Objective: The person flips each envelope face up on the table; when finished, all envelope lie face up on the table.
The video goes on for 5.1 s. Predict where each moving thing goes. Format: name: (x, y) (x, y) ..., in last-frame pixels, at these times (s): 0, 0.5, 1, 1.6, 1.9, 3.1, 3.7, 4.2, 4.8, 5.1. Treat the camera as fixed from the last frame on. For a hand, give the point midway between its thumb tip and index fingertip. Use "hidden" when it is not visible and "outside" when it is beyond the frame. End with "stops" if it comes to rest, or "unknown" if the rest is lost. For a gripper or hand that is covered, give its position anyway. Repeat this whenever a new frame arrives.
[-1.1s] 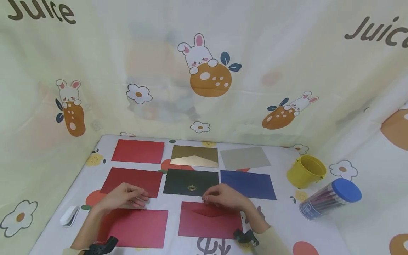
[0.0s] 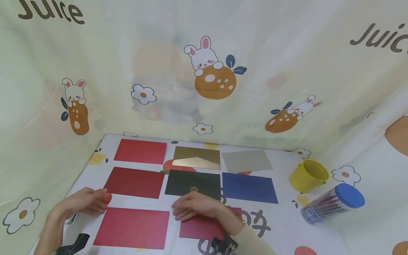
pinkish-red envelope: (133, 227) (133, 225) (139, 205) (141, 194) (142, 191) (145, 183) (142, 192) (141, 199) (140, 211) (140, 215)
left hand: (118, 194) (120, 192) (123, 187) (125, 181) (125, 180) (127, 178) (126, 180) (124, 185) (123, 194) (123, 197)
right hand: (183, 204) (179, 201) (181, 186) (186, 181) (187, 179) (185, 186) (182, 182) (180, 187) (180, 194) (180, 196)

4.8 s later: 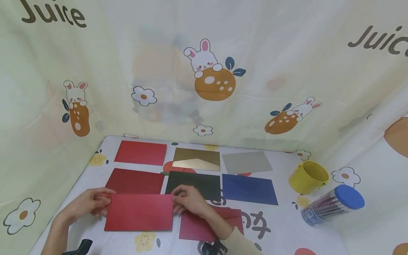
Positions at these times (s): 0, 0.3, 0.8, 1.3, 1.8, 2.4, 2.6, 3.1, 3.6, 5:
pinkish-red envelope: (140, 212) (140, 216) (138, 219) (138, 221) stops
left hand: (124, 195) (123, 198) (123, 199) (123, 202) (122, 203) (121, 202) (122, 192) (117, 174) stops
right hand: (179, 195) (180, 197) (179, 199) (178, 202) (179, 202) (179, 202) (179, 198) (176, 180) (171, 177) (175, 174)

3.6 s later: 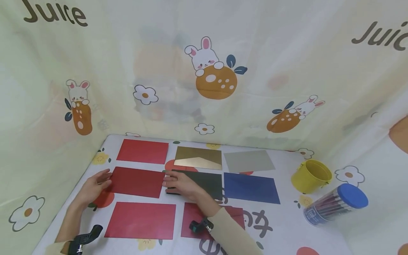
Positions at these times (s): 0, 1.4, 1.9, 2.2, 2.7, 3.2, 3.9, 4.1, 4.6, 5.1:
dark red envelope: (136, 182) (139, 177) (139, 177) (138, 177) (136, 173) (138, 171) (137, 174) (137, 177) stops

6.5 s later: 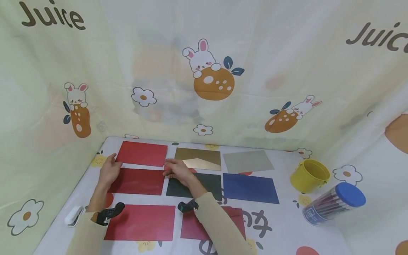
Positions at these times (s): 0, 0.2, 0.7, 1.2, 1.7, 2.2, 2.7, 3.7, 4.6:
right hand: (173, 161) (173, 161) (174, 161) (175, 162) (176, 158) (178, 153) (176, 152) (178, 159) (177, 158)

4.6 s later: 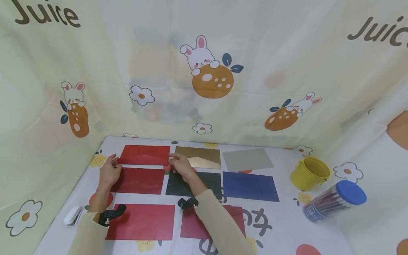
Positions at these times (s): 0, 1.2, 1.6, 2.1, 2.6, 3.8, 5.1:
pale beige envelope: (248, 159) (248, 159) (248, 159) (248, 159) (248, 159) (248, 160) (247, 151)
left hand: (127, 158) (128, 158) (141, 153) (193, 157) (222, 163) (233, 161) (226, 152)
right hand: (177, 157) (177, 157) (191, 156) (233, 158) (265, 158) (279, 157) (279, 149)

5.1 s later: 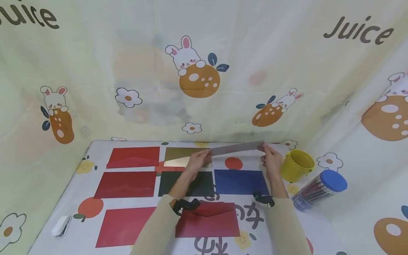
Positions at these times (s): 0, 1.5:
pale beige envelope: (237, 148) (237, 158)
right hand: (267, 144) (266, 160)

